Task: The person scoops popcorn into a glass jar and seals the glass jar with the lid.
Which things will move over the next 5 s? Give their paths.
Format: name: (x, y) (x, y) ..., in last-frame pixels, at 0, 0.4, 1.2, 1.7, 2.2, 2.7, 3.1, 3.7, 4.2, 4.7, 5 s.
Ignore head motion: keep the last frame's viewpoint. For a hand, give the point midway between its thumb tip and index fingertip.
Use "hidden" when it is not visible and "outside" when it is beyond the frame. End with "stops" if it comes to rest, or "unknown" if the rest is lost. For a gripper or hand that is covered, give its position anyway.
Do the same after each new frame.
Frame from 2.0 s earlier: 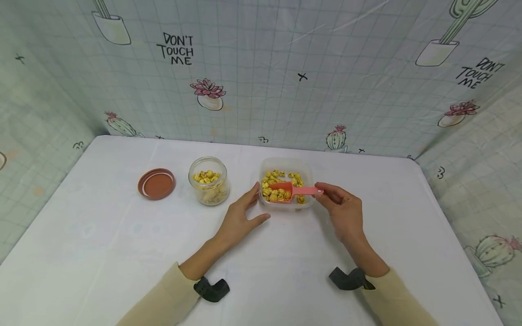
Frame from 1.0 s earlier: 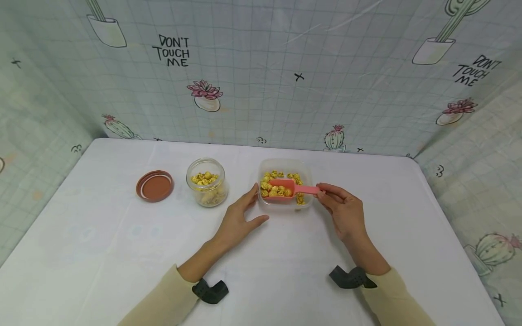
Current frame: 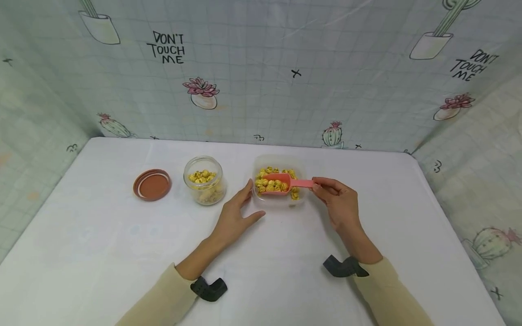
pink plastic scoop: (285, 184) (283, 186) (291, 181) (294, 176) (294, 169) (278, 160) (258, 157) (234, 158) (229, 154) stops
right hand: (314, 183) (313, 181) (319, 180) (322, 177) (325, 168) (312, 157) (295, 152) (268, 148) (256, 142) (249, 136) (244, 135)

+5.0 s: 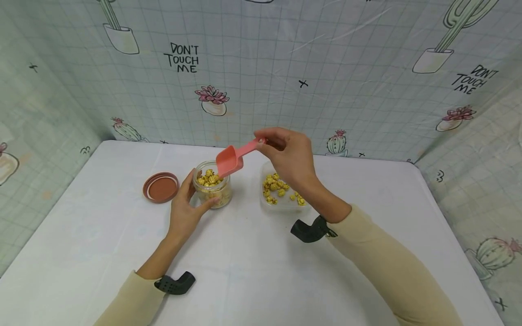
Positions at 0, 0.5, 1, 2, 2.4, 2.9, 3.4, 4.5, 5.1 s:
pink plastic scoop: (237, 157) (241, 155) (284, 165) (291, 188) (289, 191) stops
left hand: (205, 185) (204, 185) (204, 185) (204, 185) (204, 184) (204, 185) (198, 186) (146, 184) (150, 185)
right hand: (254, 141) (264, 140) (317, 158) (321, 183) (318, 186) (322, 182) (321, 176) (230, 192) (219, 189)

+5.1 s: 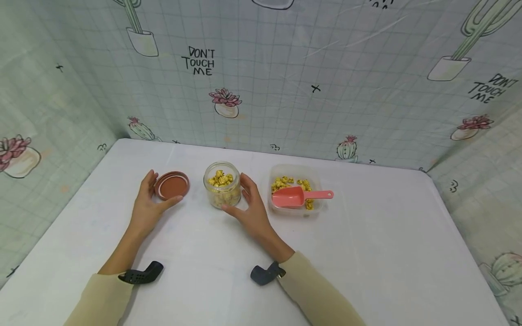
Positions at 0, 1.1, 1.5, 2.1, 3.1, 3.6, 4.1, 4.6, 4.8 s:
round brown jar lid: (172, 186) (174, 184) (181, 181) (184, 176) (183, 173) (182, 172) (183, 176) (187, 168) (192, 165)
left hand: (163, 183) (166, 182) (172, 179) (175, 173) (174, 171) (172, 173) (173, 176) (181, 165) (190, 164)

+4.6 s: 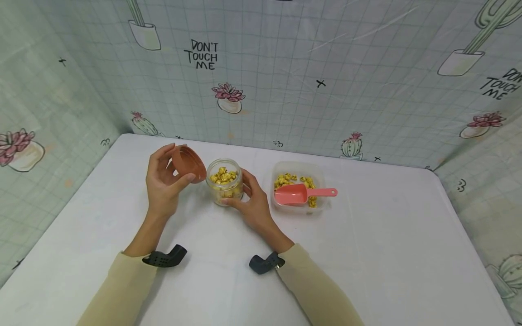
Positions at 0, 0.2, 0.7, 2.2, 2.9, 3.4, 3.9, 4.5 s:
round brown jar lid: (188, 164) (193, 161) (212, 165) (229, 170) stops
left hand: (183, 161) (192, 160) (216, 166) (238, 174) (236, 176) (233, 180) (232, 174) (234, 178)

